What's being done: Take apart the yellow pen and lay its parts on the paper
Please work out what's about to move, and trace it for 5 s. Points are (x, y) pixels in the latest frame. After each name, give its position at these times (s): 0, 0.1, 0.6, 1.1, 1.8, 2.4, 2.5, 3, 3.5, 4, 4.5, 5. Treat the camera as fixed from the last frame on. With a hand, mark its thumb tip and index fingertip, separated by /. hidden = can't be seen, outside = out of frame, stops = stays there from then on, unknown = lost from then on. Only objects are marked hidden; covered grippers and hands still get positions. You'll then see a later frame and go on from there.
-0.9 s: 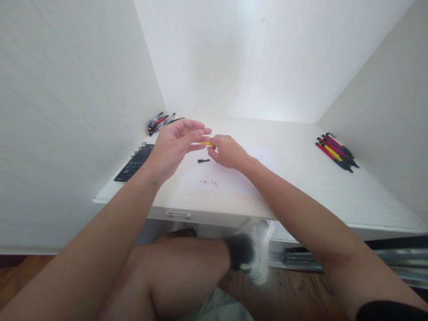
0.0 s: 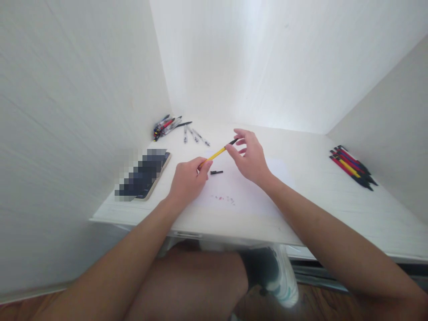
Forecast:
yellow pen barrel: (215, 155) (216, 156) (220, 161) (223, 163) (227, 165) (218, 165) (219, 165) (224, 165) (224, 161) (222, 161) stops
black pen grip section: (233, 142) (230, 146) (239, 151) stops
left hand: (210, 162)/(210, 172) (210, 163)/(211, 174) (217, 167)/(219, 169) (216, 169)/(215, 175) (217, 173)/(216, 185) (217, 171)/(215, 175) (217, 171)/(212, 181) (217, 170)/(214, 185) (216, 167)/(208, 179) (220, 170)/(213, 173) (213, 167)/(207, 176) (217, 168)/(212, 173)
right hand: (229, 146)/(232, 132) (231, 137)/(228, 142) (238, 129)/(225, 155) (236, 137)/(220, 160) (237, 134)/(219, 157) (225, 143)/(230, 174) (226, 142)/(235, 173) (229, 142)/(238, 173) (233, 139)/(243, 167) (233, 140)/(243, 167) stops

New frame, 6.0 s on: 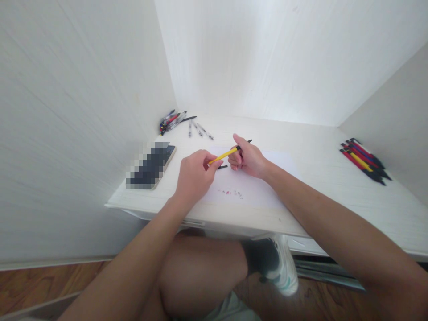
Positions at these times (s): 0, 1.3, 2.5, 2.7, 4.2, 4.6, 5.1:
yellow pen barrel: (222, 157) (226, 156) (219, 154) (217, 153) (199, 146) (200, 146) (211, 149)
black pen grip section: (243, 145) (244, 145) (243, 144) (248, 141) hidden (243, 173) (243, 173)
thin ink refill: hidden hidden hidden (233, 146) (216, 138) (216, 139) (226, 143)
left hand: (219, 160)/(216, 164) (217, 159)/(218, 161) (206, 155)/(214, 157) (202, 156)/(212, 157) (187, 149)/(193, 151) (187, 150)/(194, 153) (198, 153)/(203, 153)
right hand: (234, 134)/(243, 161) (233, 130)/(242, 158) (235, 132)/(243, 159) (238, 130)/(244, 154) (231, 153)/(241, 160) (223, 148)/(226, 149) (226, 146)/(226, 143)

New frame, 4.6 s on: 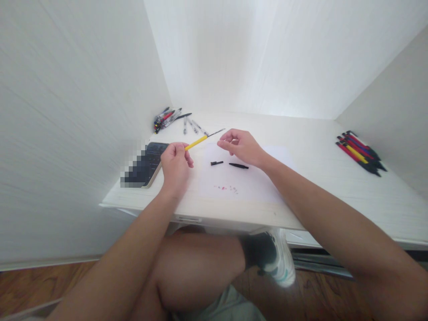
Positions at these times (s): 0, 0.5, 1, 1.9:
yellow pen barrel: (195, 143) (206, 146) (200, 142) (197, 154)
thin ink refill: (211, 135) (221, 138) (227, 133) (233, 137)
left hand: (182, 147)/(189, 149) (193, 150)/(198, 150) (193, 149)/(185, 144) (192, 148)/(184, 144)
right hand: (218, 144)/(222, 145) (221, 141)/(222, 139) (232, 131)/(233, 131) (235, 135)/(235, 135)

